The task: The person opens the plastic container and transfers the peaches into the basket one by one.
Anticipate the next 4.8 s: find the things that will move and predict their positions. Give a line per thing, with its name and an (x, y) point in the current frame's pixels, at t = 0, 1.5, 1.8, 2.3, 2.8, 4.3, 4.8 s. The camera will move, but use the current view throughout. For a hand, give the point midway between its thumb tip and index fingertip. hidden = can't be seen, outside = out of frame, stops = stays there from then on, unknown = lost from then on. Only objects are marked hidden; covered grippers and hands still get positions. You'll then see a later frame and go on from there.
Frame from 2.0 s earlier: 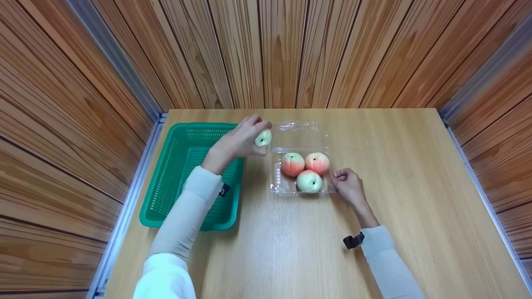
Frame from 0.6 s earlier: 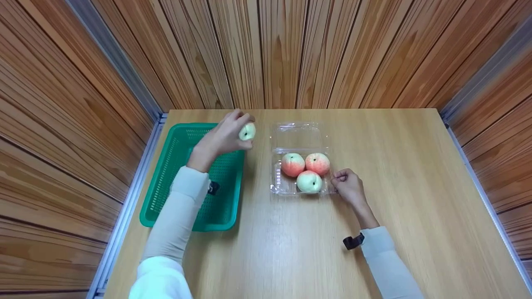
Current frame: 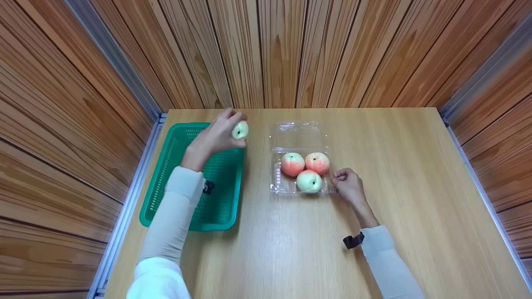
red and pale green peach: (237, 130) (226, 130) (224, 130) (221, 133) (219, 136) (223, 147) (223, 150)
left hand: (250, 132) (238, 131) (236, 132) (233, 134) (231, 137) (234, 149) (235, 151)

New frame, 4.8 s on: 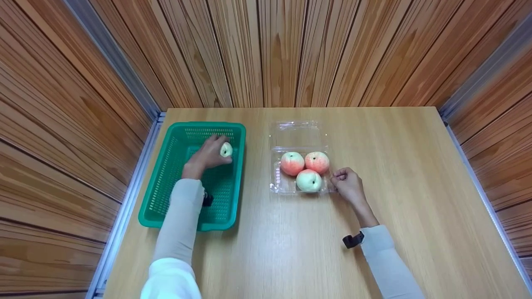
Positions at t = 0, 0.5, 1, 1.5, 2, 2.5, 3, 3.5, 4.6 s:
red and pale green peach: (223, 149) (223, 153) (223, 156) (223, 159) (223, 159) (223, 160) (223, 160) stops

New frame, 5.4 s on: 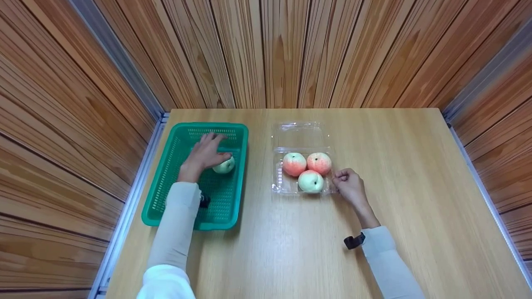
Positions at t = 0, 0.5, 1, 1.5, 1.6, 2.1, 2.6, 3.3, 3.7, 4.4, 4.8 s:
left hand: (233, 146) (237, 144) (240, 143) (243, 141) (244, 140) (250, 139) (256, 140) (264, 140) (269, 140) (275, 142) (279, 144)

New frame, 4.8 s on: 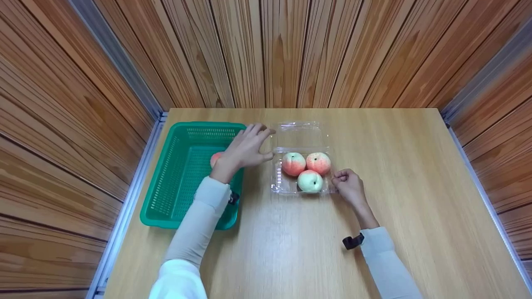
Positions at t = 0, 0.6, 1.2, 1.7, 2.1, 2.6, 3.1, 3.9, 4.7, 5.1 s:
left hand: (279, 144) (283, 146) (288, 150) (294, 152) (296, 154) (298, 157) (302, 161) (305, 164) (304, 168) (304, 170)

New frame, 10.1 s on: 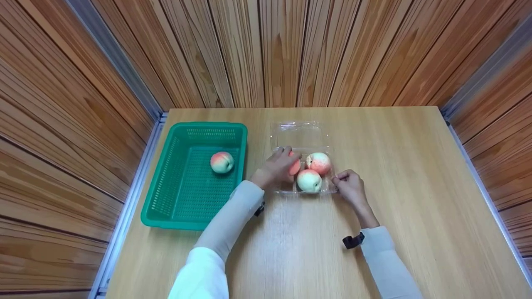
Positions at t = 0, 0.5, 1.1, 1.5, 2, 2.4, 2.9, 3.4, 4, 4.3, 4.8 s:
red and pale green peach: (290, 163) (290, 162) (290, 159) (290, 159) (290, 158) (291, 157) (291, 156) (291, 154) (289, 153) stops
left hand: (302, 169) (302, 167) (302, 164) (302, 163) (303, 162) (303, 162) (304, 161) (302, 160) (301, 158) (299, 157) (297, 155)

